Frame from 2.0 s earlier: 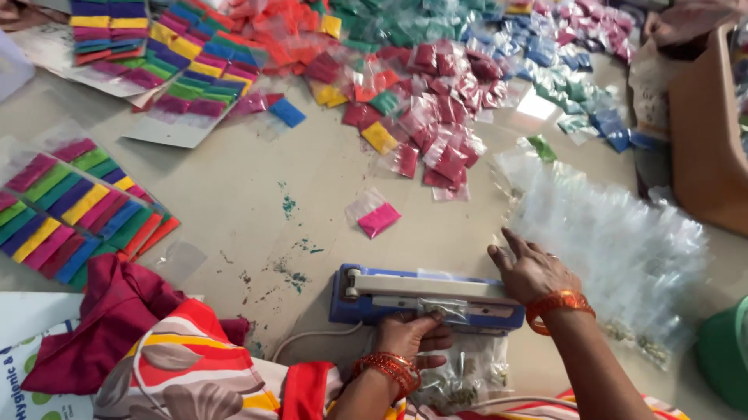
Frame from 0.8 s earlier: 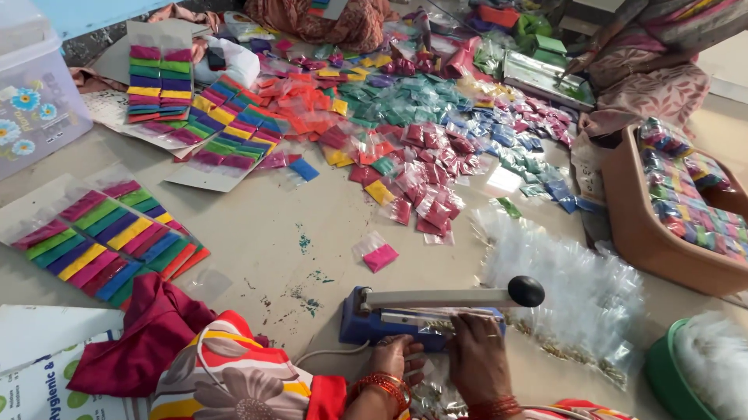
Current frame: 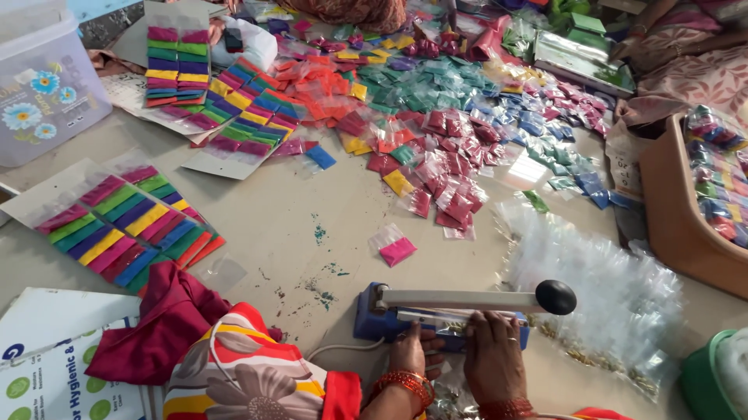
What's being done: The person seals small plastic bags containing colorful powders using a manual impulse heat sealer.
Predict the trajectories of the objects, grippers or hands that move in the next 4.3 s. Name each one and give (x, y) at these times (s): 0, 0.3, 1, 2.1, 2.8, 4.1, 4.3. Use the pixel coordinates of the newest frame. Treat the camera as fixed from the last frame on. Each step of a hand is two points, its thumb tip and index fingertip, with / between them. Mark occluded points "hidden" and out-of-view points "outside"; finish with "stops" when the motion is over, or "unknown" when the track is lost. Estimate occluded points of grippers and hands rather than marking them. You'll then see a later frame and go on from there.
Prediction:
small clear bag with gold contents: hidden hidden hidden hidden (661, 358) (449, 338) (458, 333)
left hand: (414, 322)/(432, 334) (415, 320)/(434, 333) (420, 313)/(437, 325) (442, 342)/(436, 330) (437, 337)/(435, 330) (439, 320)/(435, 334) (448, 326)/(444, 334)
right hand: (474, 331)/(479, 313) (439, 309)/(494, 280) (469, 303)/(487, 291) (637, 372)/(649, 388) (673, 365)/(674, 376) (464, 328)/(467, 334) (476, 320)/(478, 327)

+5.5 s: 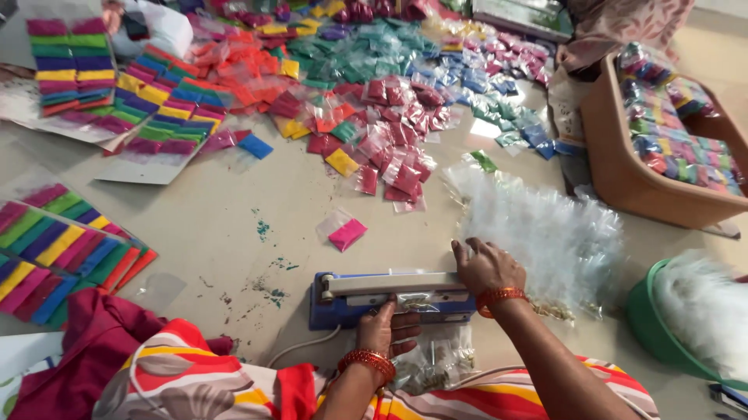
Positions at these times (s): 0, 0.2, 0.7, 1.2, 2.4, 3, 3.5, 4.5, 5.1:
small clear bag with gold contents: hidden hidden hidden hidden hidden hidden (419, 332) (421, 310) (412, 300)
left hand: (392, 298)/(404, 307) (387, 300)/(408, 313) (378, 293)/(406, 309) (375, 292)/(406, 309) (409, 312)/(413, 324) (414, 328)/(414, 324) (416, 324)/(418, 321) (404, 299)/(406, 309) (388, 313)/(391, 329)
right hand: (454, 245)/(465, 245) (460, 270)/(473, 248) (412, 318)/(419, 289) (452, 306)/(458, 285) (505, 292)/(506, 282) (515, 301)/(514, 297) (430, 324)/(431, 326) (450, 250)/(463, 235) (446, 242)/(465, 247)

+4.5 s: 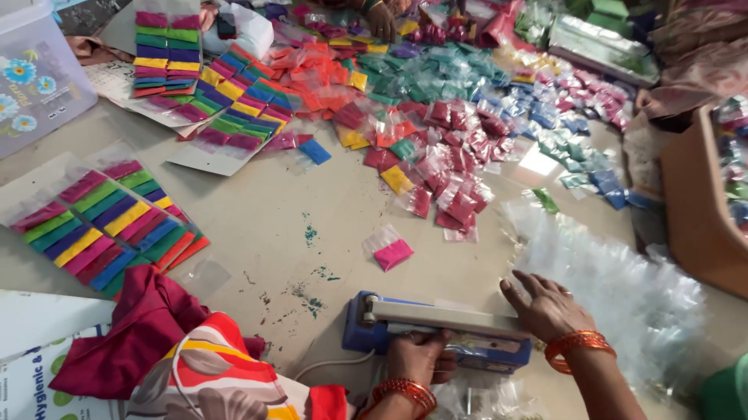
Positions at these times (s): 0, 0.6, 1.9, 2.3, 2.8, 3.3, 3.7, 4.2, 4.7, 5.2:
heat sealer lever with black knob: (449, 317) (451, 311) (467, 315) stops
small clear bag with gold contents: (465, 344) (457, 333) (455, 335) (453, 332) (456, 333) (476, 353) hidden hidden hidden hidden
small clear bag with gold contents: hidden hidden hidden hidden hidden hidden hidden (555, 333) (461, 368) (466, 352)
left hand: (449, 330)/(449, 341) (430, 342)/(431, 360) (410, 332)/(430, 346) (413, 334)/(434, 350) (408, 329)/(429, 345) (418, 324)/(433, 338) (439, 354)/(431, 343) (461, 374)/(453, 355) (459, 353)/(460, 350) (454, 342)/(451, 354)
right hand: (505, 286)/(519, 271) (502, 278)/(520, 284) (471, 351)/(478, 326) (440, 321)/(498, 298) (478, 316)/(480, 315) (512, 341)/(507, 335) (560, 340)/(570, 326) (572, 355)/(574, 349) (481, 360)/(483, 362) (484, 339)/(486, 347)

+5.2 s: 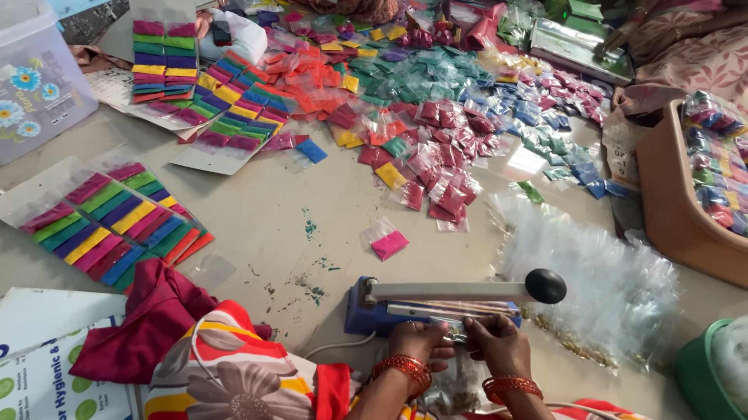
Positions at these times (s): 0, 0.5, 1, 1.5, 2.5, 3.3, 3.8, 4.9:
small clear bag with gold contents: (456, 331) (464, 322) (460, 317) (456, 326) (450, 320) (442, 315) (475, 327) hidden
left hand: (445, 323)/(443, 334) (451, 312)/(449, 323) (442, 307)/(444, 317) (435, 315)/(441, 322) (409, 300)/(437, 323) (415, 299)/(432, 321) (454, 318)/(448, 323) (473, 361)/(475, 351)
right hand: (473, 319)/(475, 327) (489, 265)/(507, 251) (485, 259)/(503, 261) (495, 327)/(509, 297) (478, 314)/(490, 299) (463, 292)/(475, 293) (496, 312)/(499, 304) (482, 338)/(482, 323)

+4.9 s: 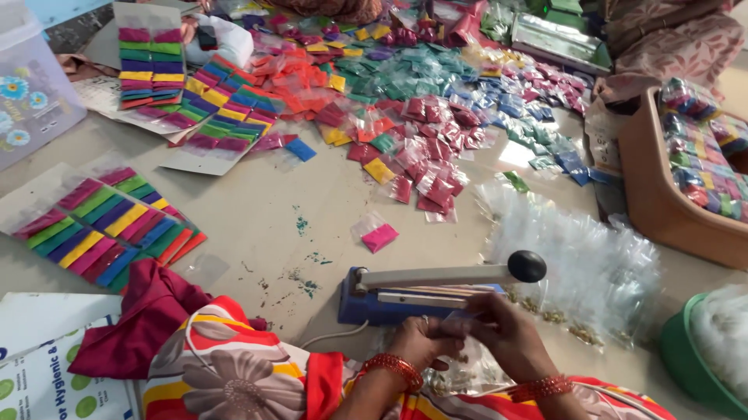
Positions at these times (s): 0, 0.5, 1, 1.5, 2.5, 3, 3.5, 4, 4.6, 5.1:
heat sealer lever with black knob: (444, 275) (444, 275) (444, 275) (442, 280) (436, 289) (449, 275) stops
small clear bag with gold contents: (456, 330) (439, 324) (444, 319) (438, 313) (444, 312) (432, 309) (444, 307) (439, 306) hidden hidden
left hand: (462, 349)/(464, 339) (427, 306)/(425, 320) (435, 313)/(433, 323) (433, 308)/(432, 318) (426, 305)/(430, 311) (409, 294)/(426, 311) (402, 289)/(426, 310) (427, 299)/(430, 310) (424, 331)/(417, 329) (439, 348)/(435, 344)
right hand: (469, 325)/(469, 311) (458, 317)/(459, 324) (456, 308)/(460, 315) (525, 248)/(528, 249) (484, 261)/(500, 251) (438, 321)/(449, 291) (479, 303)/(484, 289) (448, 282)/(485, 267) (541, 303)/(546, 298) (592, 325)/(602, 312)

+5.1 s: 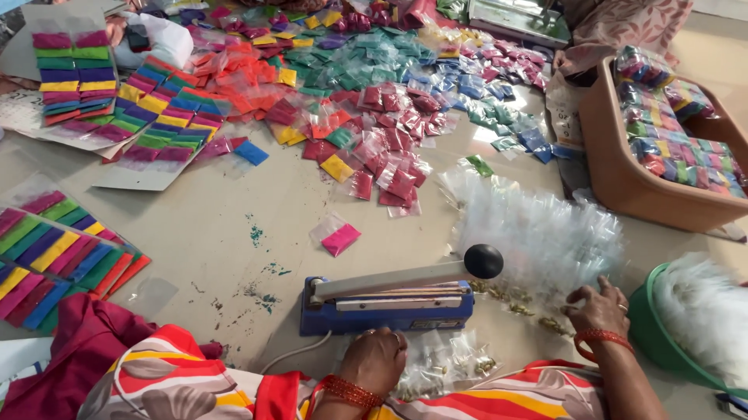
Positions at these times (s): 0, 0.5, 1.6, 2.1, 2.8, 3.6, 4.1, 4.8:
heat sealer lever with black knob: (402, 278) (402, 278) (402, 278) (402, 278) (392, 290) (398, 295) (411, 288) (411, 288)
small clear bag with gold contents: hidden (517, 313) (421, 331) (416, 323) (418, 315) (413, 312) (398, 316) (409, 317)
left hand: (406, 356)/(402, 352) (414, 353)/(412, 341) (415, 324)/(418, 325) (402, 319)/(401, 328) (402, 313)/(405, 318) (374, 332)/(385, 337) (375, 319)/(388, 330) (376, 311)/(398, 330)
right hand: (563, 311)/(571, 298) (530, 308)/(527, 307) (433, 323)/(435, 329) (425, 310)/(430, 318) (440, 251)/(458, 229) (455, 276)/(466, 256) (396, 332)/(405, 301) (410, 297)/(447, 272)

